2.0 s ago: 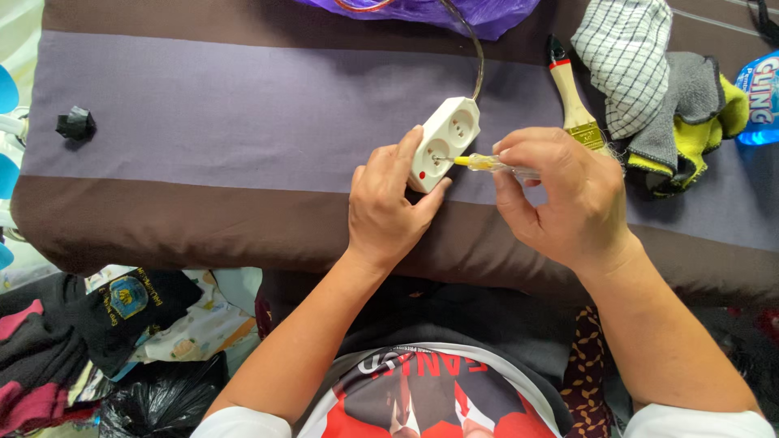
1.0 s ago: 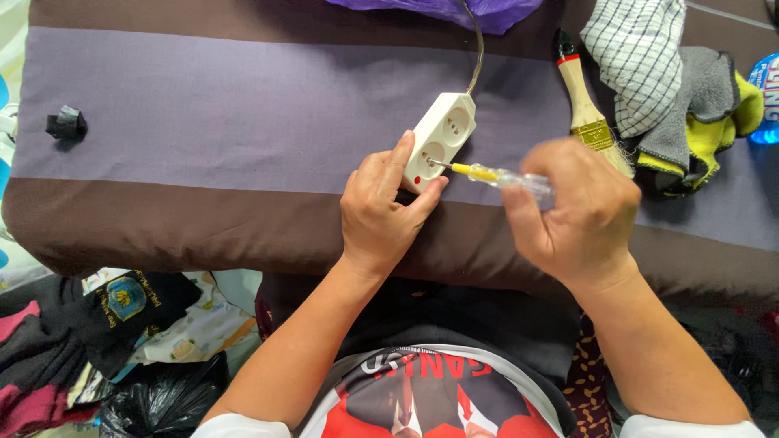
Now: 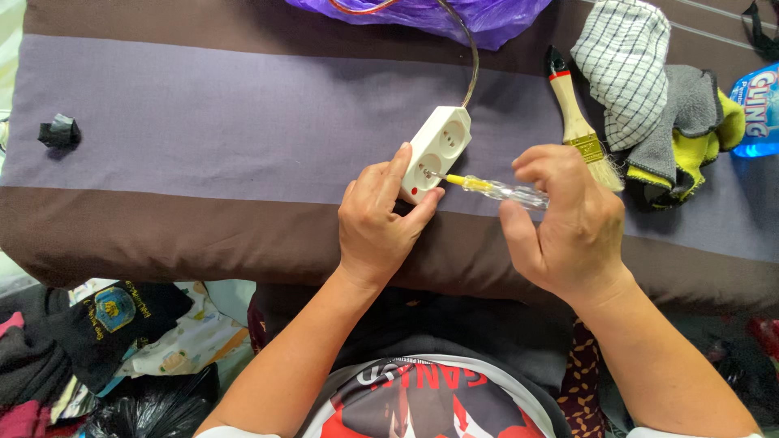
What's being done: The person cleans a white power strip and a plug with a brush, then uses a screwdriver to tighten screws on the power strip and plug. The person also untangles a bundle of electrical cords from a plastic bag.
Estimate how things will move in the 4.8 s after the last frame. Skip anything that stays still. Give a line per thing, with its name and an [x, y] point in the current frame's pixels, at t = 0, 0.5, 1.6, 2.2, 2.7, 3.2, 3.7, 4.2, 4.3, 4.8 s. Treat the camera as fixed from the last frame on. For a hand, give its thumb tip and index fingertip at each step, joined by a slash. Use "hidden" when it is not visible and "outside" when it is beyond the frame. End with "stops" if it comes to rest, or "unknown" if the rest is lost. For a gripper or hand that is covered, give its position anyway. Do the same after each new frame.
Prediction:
white power strip: [437, 153] [439, 153] [442, 152] [442, 152] [437, 148] [440, 161] [442, 161] [455, 154] [457, 151] [456, 143]
yellow and clear screwdriver: [489, 189] [490, 189] [496, 184] [490, 187] [465, 156] [464, 150] [476, 146] [485, 154] [515, 144] [486, 104]
left hand: [437, 193]/[406, 144] [439, 192]/[408, 144] [440, 192]/[409, 142] [439, 193]/[411, 144] [442, 190]/[410, 145] [450, 196]/[424, 150] [449, 196]/[424, 150] [459, 192]/[428, 145] [456, 185]/[426, 149] [475, 181]/[452, 134]
right hand: [516, 203]/[535, 184] [504, 180]/[532, 192] [513, 198]/[531, 179] [507, 182]/[538, 189] [466, 165]/[476, 139] [457, 163]/[484, 138] [444, 144]/[496, 139] [472, 140]/[510, 140] [522, 127]/[554, 140] [520, 121]/[521, 112]

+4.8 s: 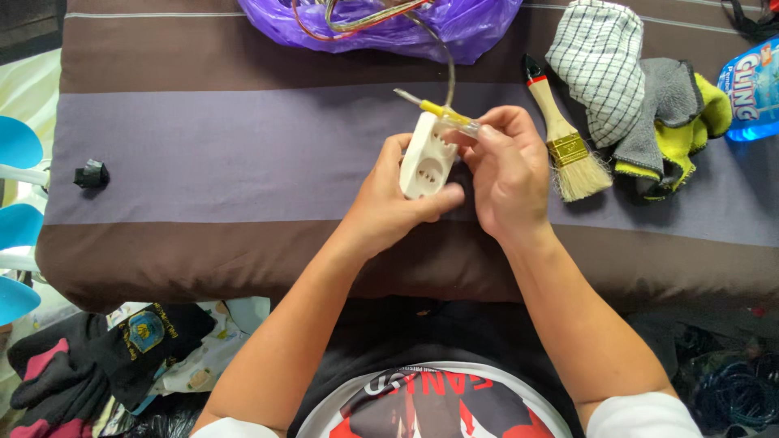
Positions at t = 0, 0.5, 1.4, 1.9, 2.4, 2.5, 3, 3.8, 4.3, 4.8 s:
white power strip: [430, 156] [407, 132] [376, 172] [371, 171] [372, 170] [373, 171] [376, 170] [376, 173] stops
yellow and clear screwdriver: [453, 118] [477, 86] [452, 186] [439, 196] [426, 194] [420, 193] [429, 199] [420, 204] stops
left hand: [449, 189]/[428, 148] [394, 84]/[425, 72] [346, 121]/[395, 128] [341, 119]/[388, 125] [343, 117]/[388, 125] [346, 120]/[388, 125] [352, 119]/[390, 125] stops
right hand: [486, 130]/[487, 122] [497, 83]/[491, 76] [459, 190]/[454, 177] [448, 201]/[442, 186] [436, 204]/[431, 185] [437, 206]/[429, 188] [431, 208]/[440, 195] [425, 209]/[436, 213] [423, 211]/[431, 219] [425, 218]/[428, 206]

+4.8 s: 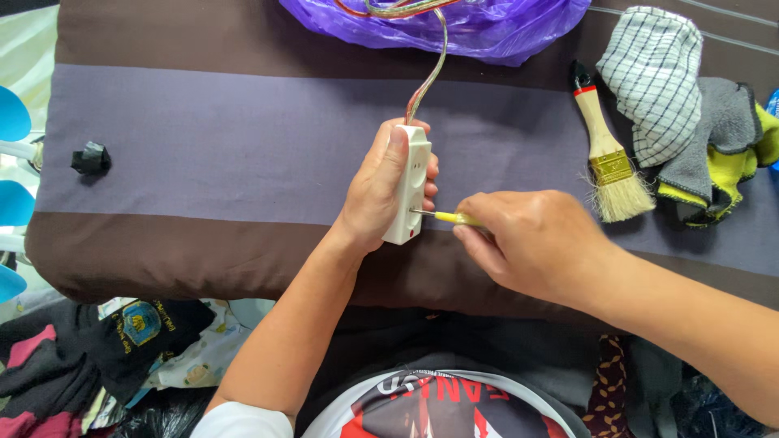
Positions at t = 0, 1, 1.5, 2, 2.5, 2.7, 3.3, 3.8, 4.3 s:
white power strip: [411, 185] [416, 186] [415, 192] [417, 192] [415, 193] [417, 195] [419, 238] [449, 285] [500, 272]
yellow and clear screwdriver: [463, 219] [452, 177] [466, 180] [469, 183] [469, 183] [471, 185] [556, 138] [604, 137] [612, 127]
bundle of red and clear cord: [399, 8] [399, 8] [399, 8] [399, 8] [399, 8] [399, 8] [399, 8] [399, 8] outside
left hand: [393, 126]/[428, 128] [406, 128]/[436, 135] [406, 133]/[435, 137] [414, 136]/[440, 140] [412, 137]/[439, 143] [410, 137]/[438, 141] [422, 168]/[434, 143] [441, 212]/[448, 176] [479, 203]/[480, 177]
right hand: [462, 233]/[466, 221] [475, 200]/[463, 172] [475, 190]/[488, 174] [482, 194]/[489, 189] [471, 196]/[476, 182] [468, 198]/[478, 183] [557, 163]/[572, 136] [577, 180]/[604, 164] [489, 133]/[473, 110]

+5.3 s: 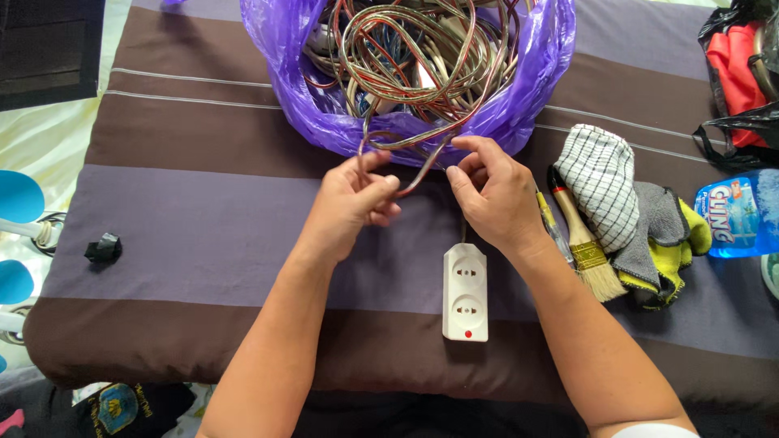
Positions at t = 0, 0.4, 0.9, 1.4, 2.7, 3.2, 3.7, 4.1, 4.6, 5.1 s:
bundle of red and clear cord: [408, 58] [415, 62] [410, 60] [417, 63] [591, 25] [466, 49] [503, 64] [631, 69] [641, 99] [649, 90]
left hand: [395, 179]/[392, 153] [439, 229]/[443, 207] [394, 189]/[411, 166] [427, 230]/[430, 216] [361, 151]/[377, 136] [351, 144]/[368, 130] [370, 155]/[352, 136] [419, 96]/[397, 96] [443, 92]/[431, 85] [368, 173]/[368, 155]
right hand: [451, 171]/[457, 141] [458, 174]/[482, 147] [467, 165]/[459, 160] [459, 172]/[459, 168] outside [490, 27]/[490, 26] [568, 14]/[554, 17] outside/[739, 34] outside/[753, 72] outside

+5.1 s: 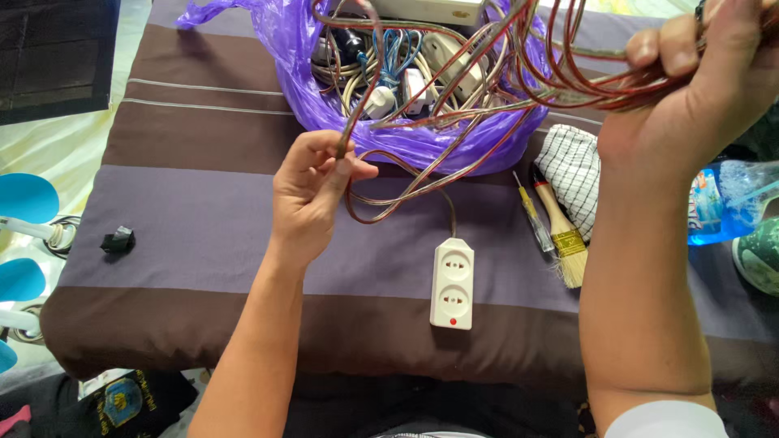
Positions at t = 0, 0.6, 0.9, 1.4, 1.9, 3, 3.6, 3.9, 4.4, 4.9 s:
bundle of red and clear cord: [596, 73] [529, 118] [273, 170] [303, 201] [297, 188] [309, 190] [313, 203] [318, 201] [303, 202] [259, 180]
white plug: hidden hidden hidden hidden hidden hidden [486, 37] [504, 55] [634, 62] [372, 202]
left hand: [352, 160]/[351, 142] [290, 186]/[293, 160] [237, 279]/[284, 169] [248, 203]/[258, 199] [429, 195]/[408, 143] [410, 206]/[409, 174] [426, 258]/[436, 232] [430, 262]/[437, 230] [396, 235]/[398, 204] [318, 219]/[277, 174]
right hand: [733, 16]/[726, 40] [600, 31]/[628, 25] [302, 217]/[300, 182] [429, 122]/[432, 102] [464, 106]/[487, 110] [531, 73]/[494, 73] [469, 109]/[479, 107] [516, 70]/[510, 80] [577, 85]/[564, 100] [416, 268]/[407, 265]

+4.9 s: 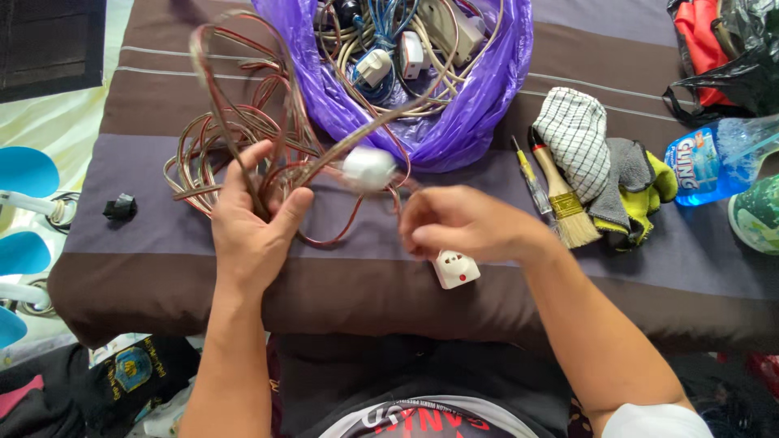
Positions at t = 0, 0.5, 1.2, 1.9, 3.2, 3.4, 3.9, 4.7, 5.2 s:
bundle of red and clear cord: [250, 146] [235, 153] [255, 159] [265, 168] [271, 123] [273, 117] [281, 120] [272, 122] [261, 126]
white plug: [368, 169] [323, 187] [329, 181] [336, 174] [336, 174] [336, 174] [336, 174] [417, 123] [439, 134]
purple plastic bag of cords: [399, 73] [399, 73] [399, 73] [385, 54] [607, 40] [603, 49] [571, 62] stops
left hand: [311, 186]/[268, 140] [234, 171]/[232, 166] [356, 227]/[307, 141] [349, 212]/[326, 188] [343, 135]/[314, 92] [363, 149]/[320, 75] [315, 187]/[307, 181] [274, 167]/[264, 152] [378, 115]/[354, 49]
right hand: [413, 236]/[404, 234] [466, 116]/[451, 130] [337, 159]/[332, 156] [442, 175]/[424, 106] [607, 102]/[634, 69] [606, 107]/[621, 65] [436, 172]/[440, 166] [432, 126]/[412, 112] [440, 144]/[429, 119]

